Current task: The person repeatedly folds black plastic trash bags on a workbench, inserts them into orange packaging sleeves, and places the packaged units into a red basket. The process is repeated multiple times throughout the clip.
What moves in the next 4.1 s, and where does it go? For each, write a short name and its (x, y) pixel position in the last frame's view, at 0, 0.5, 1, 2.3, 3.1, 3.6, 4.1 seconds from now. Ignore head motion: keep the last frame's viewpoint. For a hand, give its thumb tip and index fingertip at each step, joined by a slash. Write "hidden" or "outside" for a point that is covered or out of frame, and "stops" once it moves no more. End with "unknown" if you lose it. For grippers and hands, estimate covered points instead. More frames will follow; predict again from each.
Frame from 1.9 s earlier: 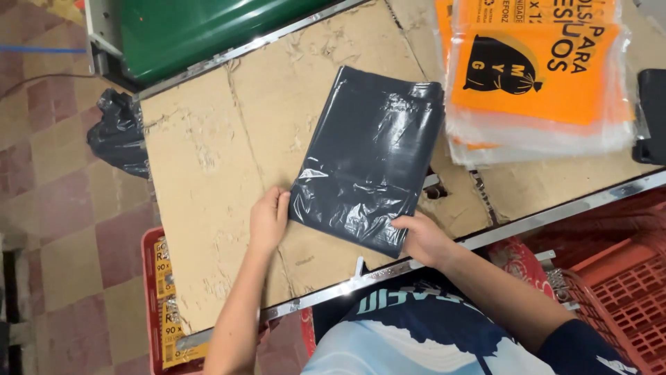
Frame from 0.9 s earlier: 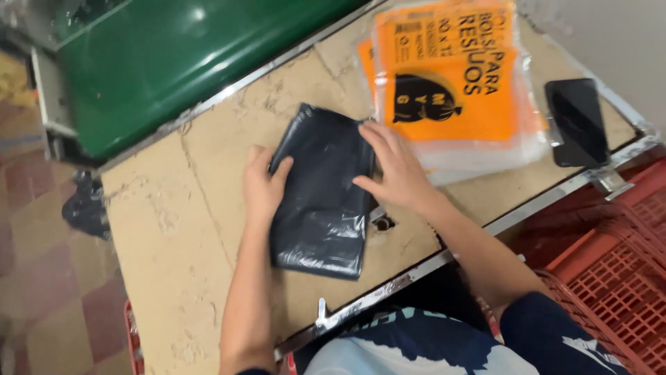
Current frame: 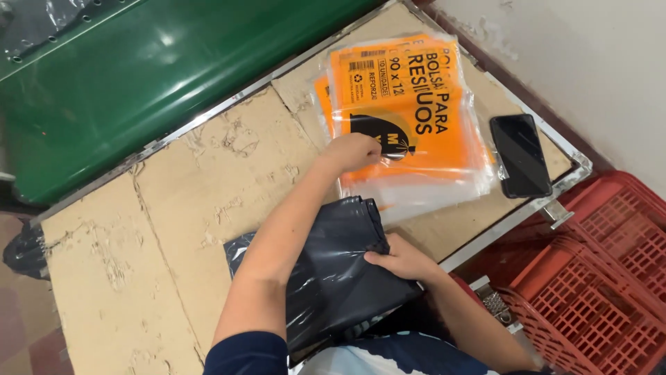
black plastic trash bag: (328, 273) (324, 265) (366, 260) (342, 276) (340, 271) (330, 237) (246, 306)
orange packaging sleeve: (401, 109) (309, 110) (187, 199) (193, 198) (193, 193) (192, 195) (184, 199)
left hand: (374, 159)/(373, 161) (239, 155)/(231, 165) (194, 277)/(191, 277) (206, 274)/(212, 267) (211, 259)/(207, 260) (196, 289)/(189, 286) (153, 317)/(150, 311)
right hand: (365, 250)/(356, 253) (373, 253)/(368, 248) (415, 258)/(416, 243) (381, 270)/(382, 249) (380, 267)/(380, 246) (366, 238)/(379, 225) (275, 243)/(275, 231)

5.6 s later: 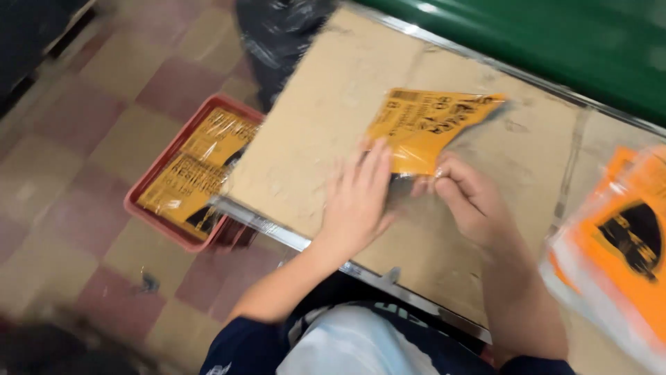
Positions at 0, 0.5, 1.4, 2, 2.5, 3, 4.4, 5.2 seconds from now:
black plastic trash bag: (404, 182) (106, 139) hidden hidden hidden hidden hidden hidden
orange packaging sleeve: (427, 130) (149, 121) (220, 131) stops
black plastic trash bag: hidden hidden hidden hidden (534, 3) (568, 77) (480, 112) (468, 123)
left hand: (397, 215)/(386, 151) (20, 180)/(21, 179) (181, 167)/(180, 175) (480, 75)/(469, 72) (473, 4)/(468, 23) (463, 60)/(457, 79) (314, 144)/(281, 151) (296, 134)/(278, 142)
right hand: (438, 178)/(428, 197) (389, 173)/(381, 174) (433, 202)/(437, 206) (500, 196)/(499, 200) (522, 194)/(525, 200) (612, 216)/outside (571, 255)/(593, 246) (547, 265)/(549, 271)

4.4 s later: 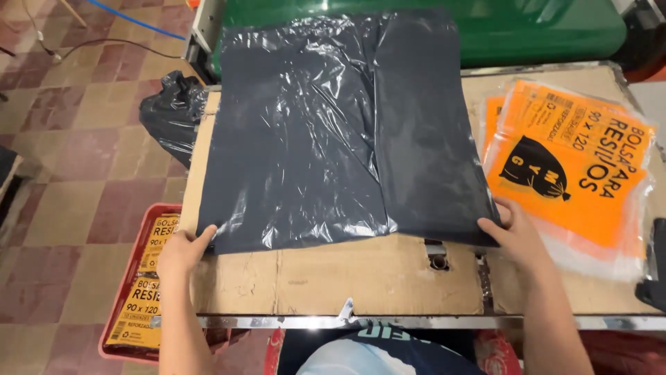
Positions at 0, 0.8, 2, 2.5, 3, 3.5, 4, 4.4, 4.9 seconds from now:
black plastic trash bag: (343, 135) (338, 149) (330, 182) (334, 180) (328, 175) (350, 195) (341, 202) (341, 206) (346, 190)
left hand: (222, 228)/(200, 245) (203, 226)/(193, 239) (181, 290)/(162, 287) (339, 153)/(329, 127) (350, 145)/(342, 123) (283, 135)/(275, 116) (193, 149)/(198, 153) (313, 140)/(301, 116) (213, 119)/(208, 112)
right hand: (474, 218)/(494, 199) (460, 237)/(465, 242) (493, 277)/(517, 267) (362, 169)/(359, 147) (419, 65)/(446, 60) (437, 110)/(438, 102) (475, 164)/(447, 132) (349, 147)/(354, 117) (434, 90)/(430, 83)

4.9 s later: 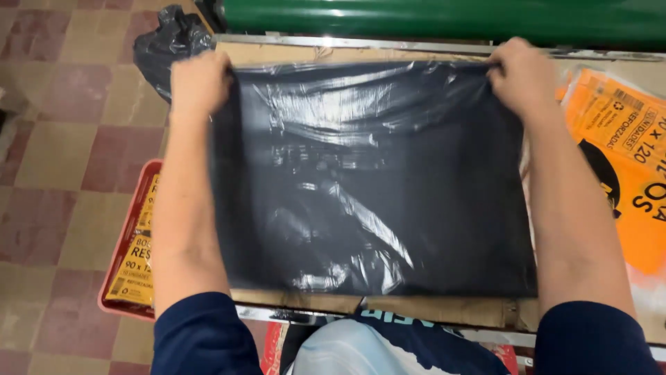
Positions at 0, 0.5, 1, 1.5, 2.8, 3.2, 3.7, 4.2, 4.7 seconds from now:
black plastic trash bag: (373, 177) (355, 179) (350, 188) (359, 182) (428, 220) (439, 226) (468, 248) (474, 271) (486, 277)
orange packaging sleeve: (619, 167) (619, 167) (619, 167) (619, 167) (619, 167) (619, 167) (619, 167) (606, 169) (643, 144)
left hand: (227, 78)/(221, 69) (201, 198)/(204, 199) (363, 172)/(361, 146) (236, 183)/(214, 155) (341, 206)/(334, 207) (380, 197)/(363, 193) (490, 195)/(496, 180) (569, 217)/(596, 205) outside/(657, 180)
right hand: (493, 71)/(489, 62) (494, 206)/(488, 222) (357, 162)/(361, 143) (437, 158)/(471, 131) (441, 281)/(444, 253) (492, 247)/(525, 228) (535, 242)/(598, 196) (524, 296)/(508, 286) (532, 299)/(512, 282)

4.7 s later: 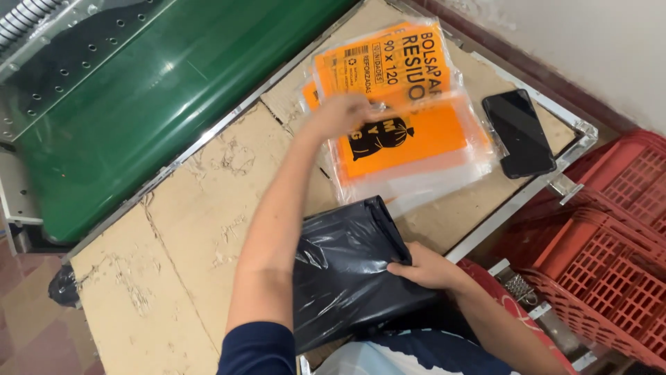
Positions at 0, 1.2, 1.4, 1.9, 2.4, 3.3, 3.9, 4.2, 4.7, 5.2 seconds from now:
black plastic trash bag: (349, 273) (341, 289) (338, 287) (344, 274) (347, 283) (352, 278) (344, 282) (328, 247) outside outside
orange packaging sleeve: (390, 73) (212, 205) (214, 204) (214, 211) (214, 210) (216, 215) (216, 216) (208, 217) (202, 217) (235, 221)
left hand: (369, 112)/(372, 117) (226, 265)/(231, 269) (224, 262)/(227, 269) (229, 275)/(234, 274) (234, 264)/(228, 262) (232, 264)/(231, 268) (229, 270)/(232, 269) (214, 303)/(206, 301) (183, 326)/(182, 331) (206, 355)/(208, 354)
right hand: (386, 261)/(376, 255) (398, 278)/(401, 250) (397, 278)/(399, 250) (405, 268)/(406, 241) (405, 274)/(407, 242) (416, 276)/(413, 247) (401, 271)/(400, 244) (385, 257)/(391, 232) (263, 266)/(268, 259) (290, 267)/(292, 264)

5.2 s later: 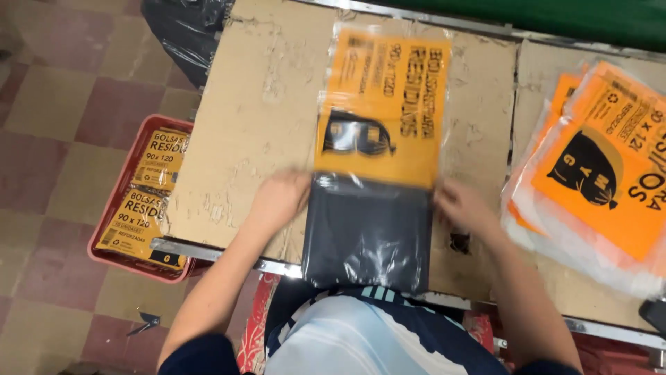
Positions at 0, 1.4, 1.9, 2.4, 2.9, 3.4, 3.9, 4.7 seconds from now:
black plastic trash bag: (369, 224) (92, 281) outside outside hidden hidden hidden hidden
orange packaging sleeve: (383, 109) (236, 131) (55, 263) (9, 178) (132, 226) stops
black plastic trash bag: hidden hidden hidden hidden hidden outside outside (447, 230)
left hand: (309, 186)/(307, 185) (155, 265)/(26, 233) outside outside (173, 103)/(169, 113) outside/(396, 2) (356, 4)/(363, 12) outside
right hand: (436, 197)/(434, 195) (114, 310)/(99, 320) outside (318, 163)/(317, 164) (406, 177)/(407, 183) (426, 182)/(427, 188) (517, 162)/(523, 168) (615, 357)/(602, 322)

